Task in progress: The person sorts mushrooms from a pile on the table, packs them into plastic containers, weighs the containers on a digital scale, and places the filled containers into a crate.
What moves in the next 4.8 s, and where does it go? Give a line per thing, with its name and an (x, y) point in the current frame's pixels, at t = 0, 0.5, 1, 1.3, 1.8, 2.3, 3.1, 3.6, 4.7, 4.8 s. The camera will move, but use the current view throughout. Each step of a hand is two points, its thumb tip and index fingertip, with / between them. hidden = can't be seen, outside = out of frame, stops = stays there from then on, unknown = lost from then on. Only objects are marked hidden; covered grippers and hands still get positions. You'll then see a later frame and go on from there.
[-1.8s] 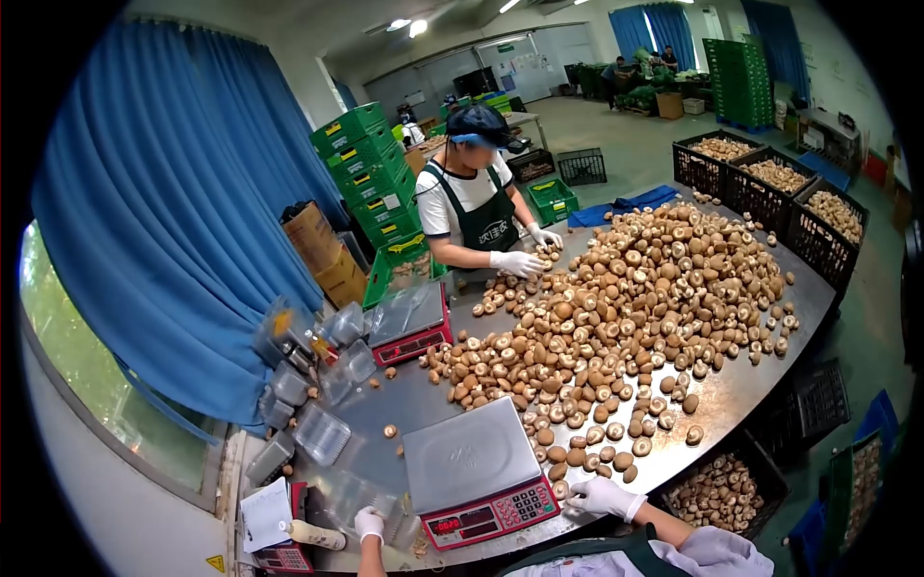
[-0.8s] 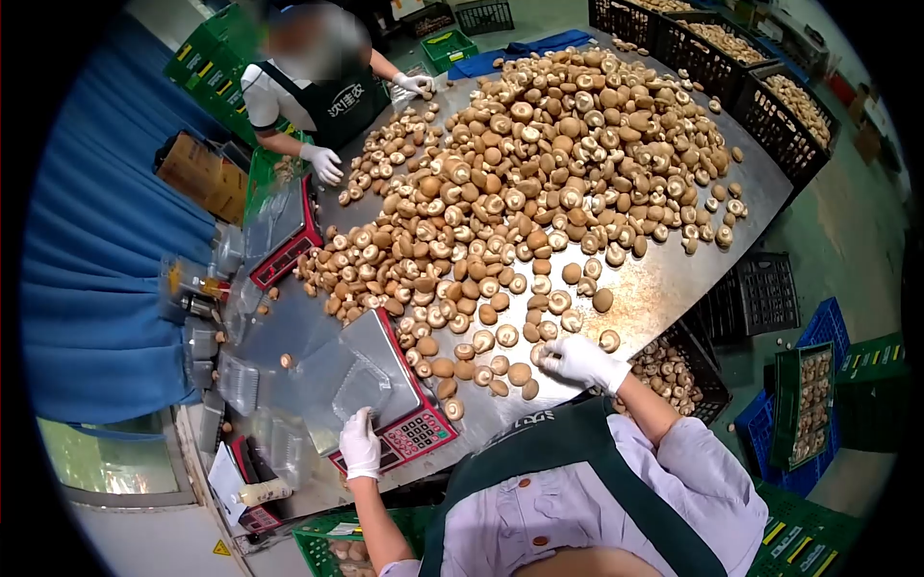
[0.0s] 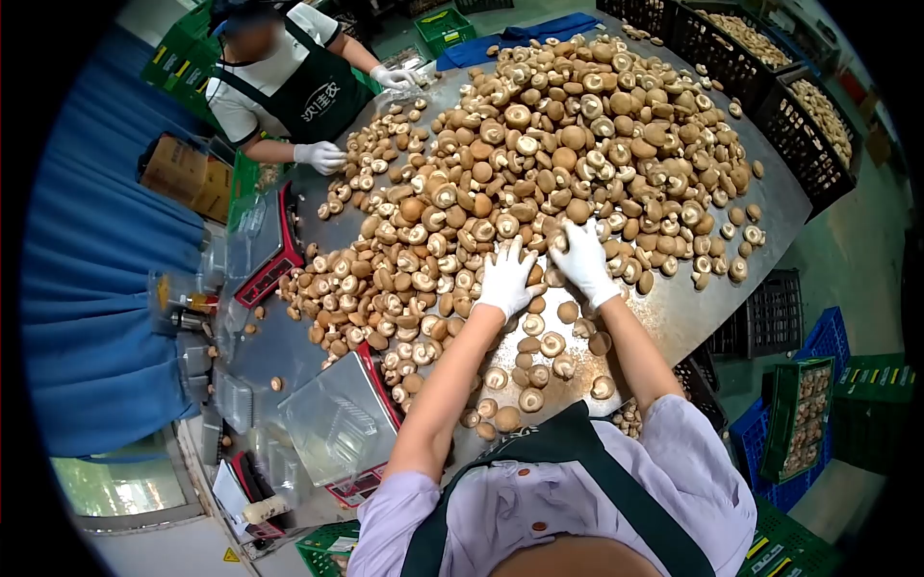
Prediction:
small handful of brown mushrooms: hidden (493, 337) (462, 355) (466, 368) (464, 398) (424, 408) (329, 444) stops
left hand: (539, 288)/(529, 254) (506, 343)/(487, 321) (468, 356)/(454, 343) (448, 369)/(463, 352) (442, 386)/(464, 373) (414, 412)/(407, 380) (470, 426)/(443, 392) (491, 402)/(477, 370) (498, 400)/(481, 376) (483, 389)/(470, 371)
right hand: (554, 246)/(562, 226) (548, 271)/(531, 266) (512, 253)/(508, 245) (507, 267)/(517, 255) (448, 339)/(446, 325) (488, 307)/(482, 287) (694, 352)/(695, 349) (507, 385)/(507, 364) (509, 299)/(513, 279) (502, 301)/(504, 276)

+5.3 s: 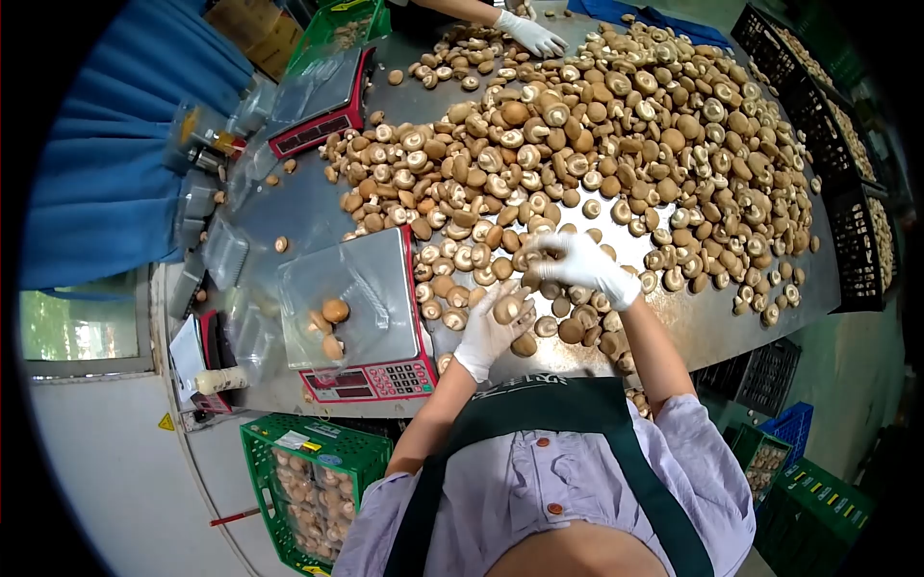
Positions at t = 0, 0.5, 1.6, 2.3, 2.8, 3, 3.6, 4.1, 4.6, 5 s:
handful of brown mushrooms: (508, 309) (508, 331) (515, 332) (510, 329) (515, 334) (505, 330) (327, 326) stops
handful of large brown mushrooms: hidden hidden hidden hidden hidden hidden hidden (473, 298) (463, 317) (370, 324)
left hand: (495, 286)/(517, 281) (499, 297)/(525, 289) (500, 299)/(526, 305) (480, 299)/(522, 285) (492, 311)/(530, 303) (478, 305)/(515, 303) (321, 322)/(309, 311) (485, 315)/(472, 284) (437, 298)/(463, 285) (325, 321)/(358, 292)
right hand: (533, 271)/(527, 248) (520, 273)/(519, 266) (555, 201)/(562, 178) (551, 299)/(554, 260) (538, 328)/(531, 289) (551, 301)/(546, 275) (578, 280)/(575, 267) (845, 413)/(856, 403) (835, 428)/(845, 413) (831, 421)/(841, 399)

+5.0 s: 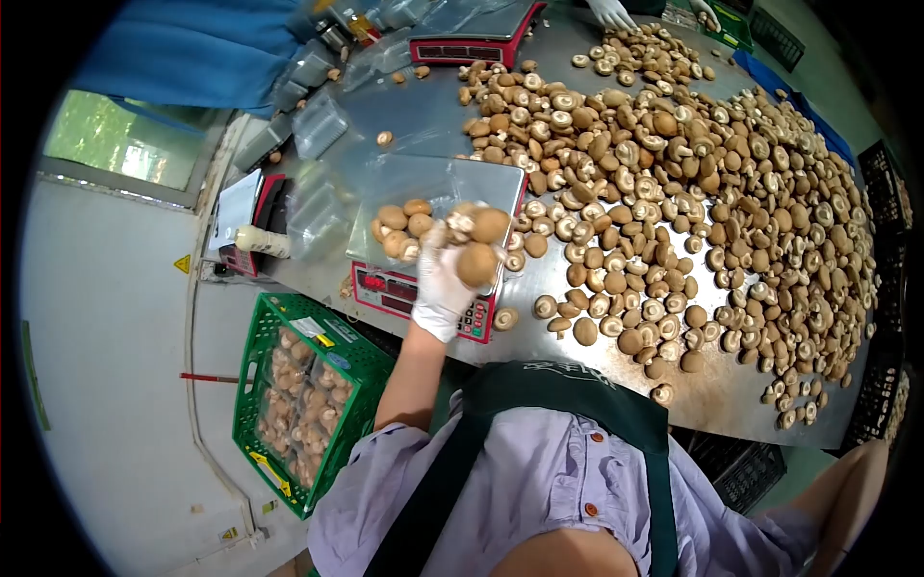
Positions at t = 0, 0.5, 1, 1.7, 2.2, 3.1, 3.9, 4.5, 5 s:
handful of large brown mushrooms: (476, 242) (401, 220) (431, 208) hidden hidden hidden hidden hidden hidden
few brown mushrooms: hidden hidden hidden (667, 356) (776, 513) hidden hidden hidden hidden
bunch of brown mushrooms: hidden hidden hidden hidden hidden (793, 413) (811, 428) (795, 404) (795, 402)
left hand: (435, 218)/(477, 207) (350, 209)/(391, 187) (441, 211)/(425, 185) (652, 375)/(667, 313) (622, 340)/(640, 302) stops
right hand: (804, 529)/(818, 516) (814, 485)/(828, 463) (819, 493)/(836, 465) (686, 350)/(675, 331) (785, 508)/(787, 512) (792, 410)/(801, 413) (806, 430)/(819, 435) (787, 409)/(807, 410) (787, 414)/(803, 406)

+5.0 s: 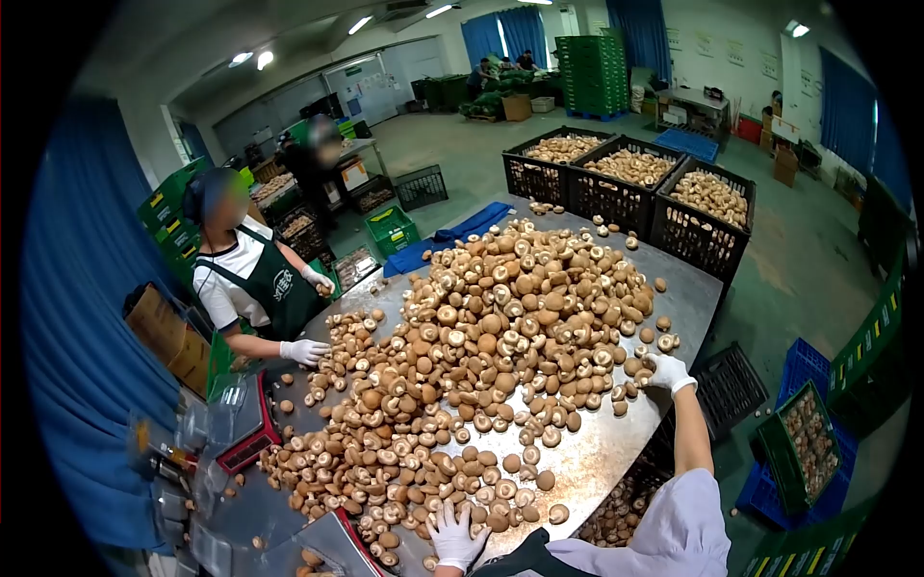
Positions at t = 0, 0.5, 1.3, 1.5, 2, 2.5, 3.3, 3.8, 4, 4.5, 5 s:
bunch of brown mushrooms: (640, 369) (648, 365) (463, 518) (462, 523) (474, 530) stops
left hand: (490, 530)/(467, 505) (490, 529)/(468, 506) (442, 513)/(466, 503) (439, 518)/(456, 507) (456, 519)/(479, 519) stops
right hand: (645, 382)/(648, 359) (653, 371)/(659, 356) (475, 527)/(457, 516) (479, 523)/(459, 508) (464, 520)/(455, 502) (471, 509)/(465, 499) (471, 513)/(466, 504) stops

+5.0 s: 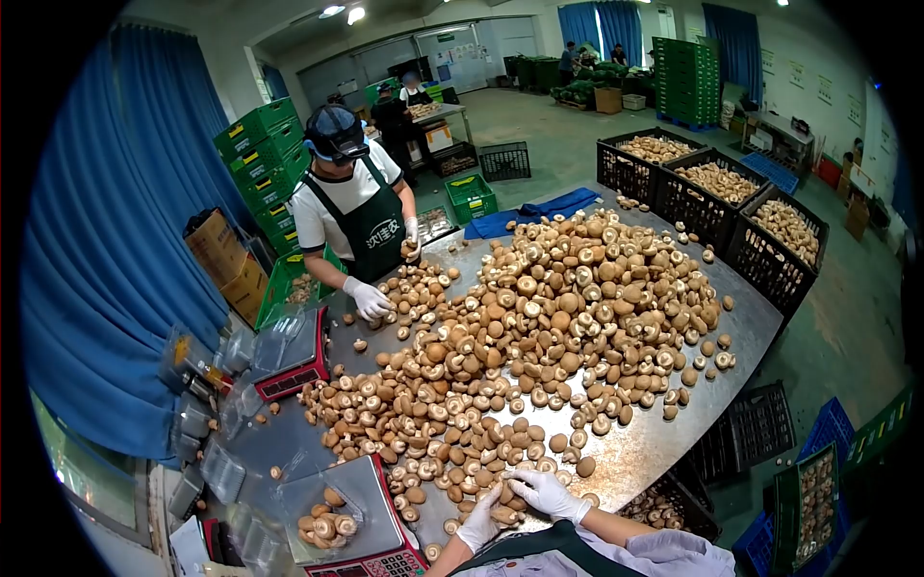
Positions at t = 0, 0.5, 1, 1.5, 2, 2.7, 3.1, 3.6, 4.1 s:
large round brown mushroom: hidden hidden hidden hidden hidden hidden hidden (428, 503) (323, 503)
left hand: (495, 485)/(515, 487) (495, 486)/(514, 487) (495, 486)/(514, 487) (495, 484)/(516, 485) (495, 487)/(516, 488) (494, 485)/(513, 485) (495, 486)/(514, 487) (435, 508)/(420, 493) (332, 512)/(307, 497)
right hand: (512, 486)/(506, 477) (511, 485)/(505, 477) (511, 486)/(504, 478) (511, 485)/(507, 477) (510, 487)/(506, 478) (510, 486)/(505, 478) (509, 486)/(504, 477) (505, 483)/(497, 473) (464, 507)/(458, 494)

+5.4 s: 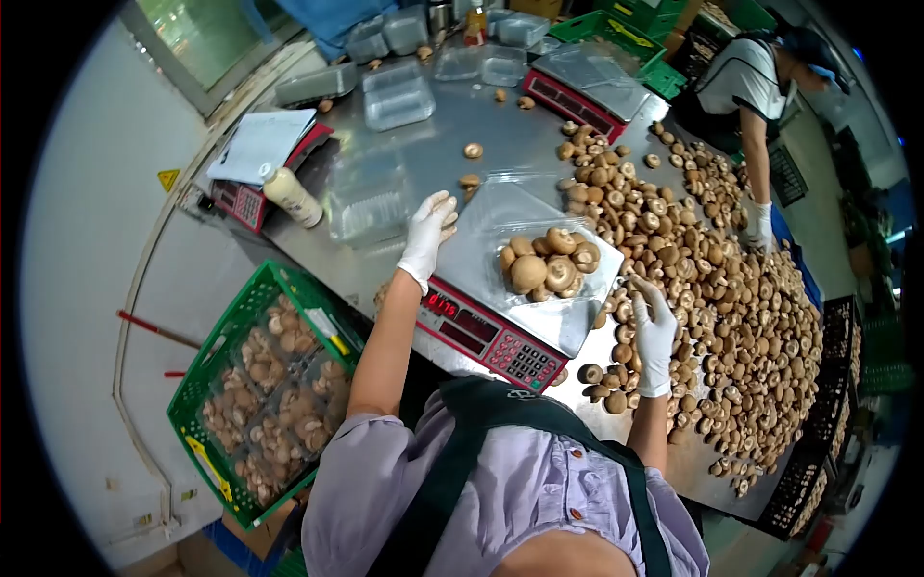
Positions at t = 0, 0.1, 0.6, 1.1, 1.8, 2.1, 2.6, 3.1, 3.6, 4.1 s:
clear plastic clamshell container: (544, 263) (544, 263) (552, 262) (555, 266) (426, 395) (408, 420) (288, 359) (270, 328) stops
left hand: (449, 199)/(449, 193) (469, 189)/(465, 185) (517, 285)/(503, 253) (509, 301)/(505, 293) (360, 378)/(352, 359) (381, 414)/(370, 374) (268, 375)/(270, 361) (248, 324)/(229, 330) (267, 315)/(244, 311) (324, 303)/(301, 288)
right hand: (635, 295)/(639, 279) (634, 290)/(636, 275) (630, 273)/(630, 262) (608, 302)/(604, 302) (483, 359)/(485, 359) (439, 395)/(430, 387) (423, 392)/(417, 383) (453, 387)/(451, 381) (461, 395)/(459, 389) (537, 410)/(536, 407)

